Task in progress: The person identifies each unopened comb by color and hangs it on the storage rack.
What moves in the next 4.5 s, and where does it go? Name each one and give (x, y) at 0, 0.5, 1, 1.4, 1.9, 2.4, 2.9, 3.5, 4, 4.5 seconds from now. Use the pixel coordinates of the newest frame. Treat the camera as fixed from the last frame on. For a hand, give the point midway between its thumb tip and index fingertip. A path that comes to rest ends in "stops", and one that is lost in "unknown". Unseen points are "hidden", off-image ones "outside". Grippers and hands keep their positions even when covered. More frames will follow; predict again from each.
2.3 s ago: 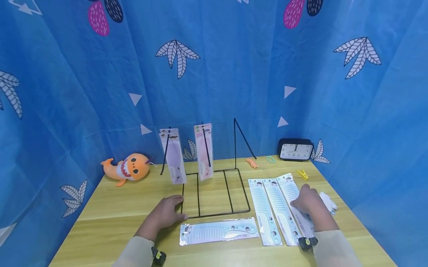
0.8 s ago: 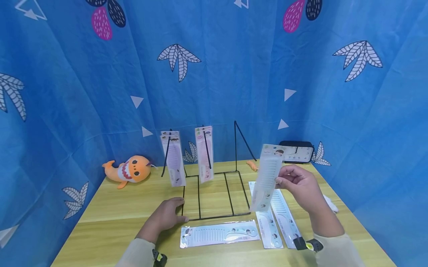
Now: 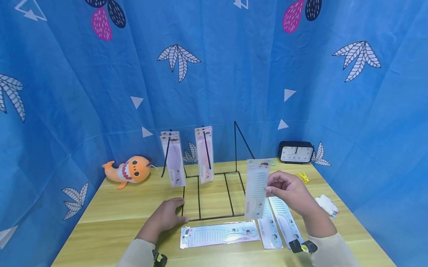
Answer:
packaged light blue comb: (257, 189) (254, 188) (245, 172) (240, 160) (237, 154) (237, 152) (236, 150) stops
right hand: (268, 186) (263, 183) (254, 165) (249, 153) (245, 149) (244, 148) (244, 146) (246, 146) (271, 177) (283, 202)

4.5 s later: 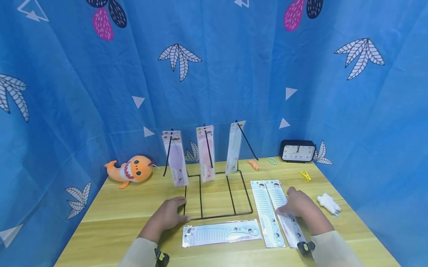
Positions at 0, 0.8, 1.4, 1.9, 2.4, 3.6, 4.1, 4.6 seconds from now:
packaged light blue comb: (284, 212) (287, 203) (291, 187) (282, 171) (274, 174) (256, 186) (250, 177) (242, 162)
right hand: (285, 201) (292, 193) (295, 176) (289, 167) (282, 175) (264, 185) (259, 175) (250, 158)

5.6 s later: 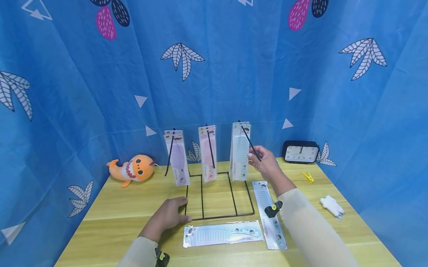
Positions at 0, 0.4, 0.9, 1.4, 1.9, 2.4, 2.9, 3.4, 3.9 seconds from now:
packaged light blue comb: (268, 214) (268, 214) (269, 215) (269, 215) (273, 214) (275, 212) (277, 208) (275, 188) (277, 177)
right hand: (249, 153) (256, 164) (268, 198) (272, 204) (275, 204) (277, 203) (279, 196) (282, 183) (283, 177)

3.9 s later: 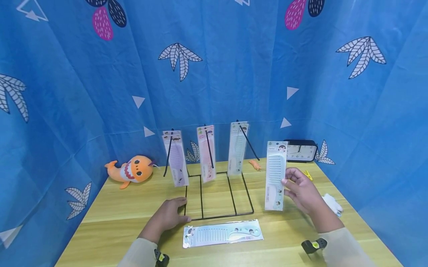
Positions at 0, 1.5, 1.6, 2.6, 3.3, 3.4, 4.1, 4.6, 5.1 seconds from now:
packaged light blue comb: (276, 176) (260, 185) (259, 184) (245, 162) (243, 156) (243, 155) (241, 155) stops
right hand: (282, 176) (269, 187) (268, 186) (252, 163) (250, 158) (249, 157) (250, 157) (245, 197) (244, 226)

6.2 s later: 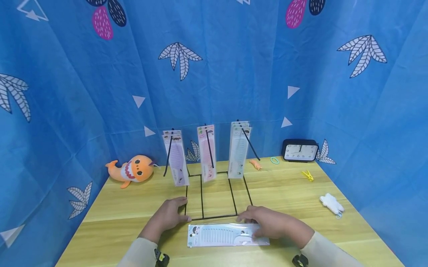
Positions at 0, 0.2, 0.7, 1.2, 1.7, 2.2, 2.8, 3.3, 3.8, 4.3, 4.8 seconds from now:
packaged light blue comb: (228, 235) (229, 236) (227, 224) (235, 204) (246, 192) (254, 186) (257, 186) (255, 182) (251, 172) (246, 161) (243, 158)
right hand: (244, 228) (246, 227) (249, 219) (252, 209) (257, 203) (262, 200) (265, 201) (265, 197) (261, 187) (255, 176) (251, 173)

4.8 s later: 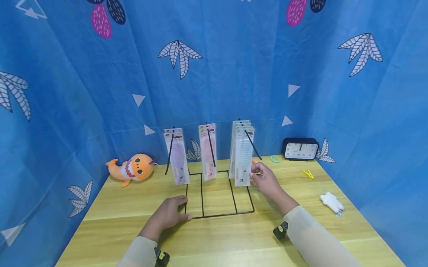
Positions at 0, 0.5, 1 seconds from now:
right hand: (251, 172) (252, 171) (263, 170)

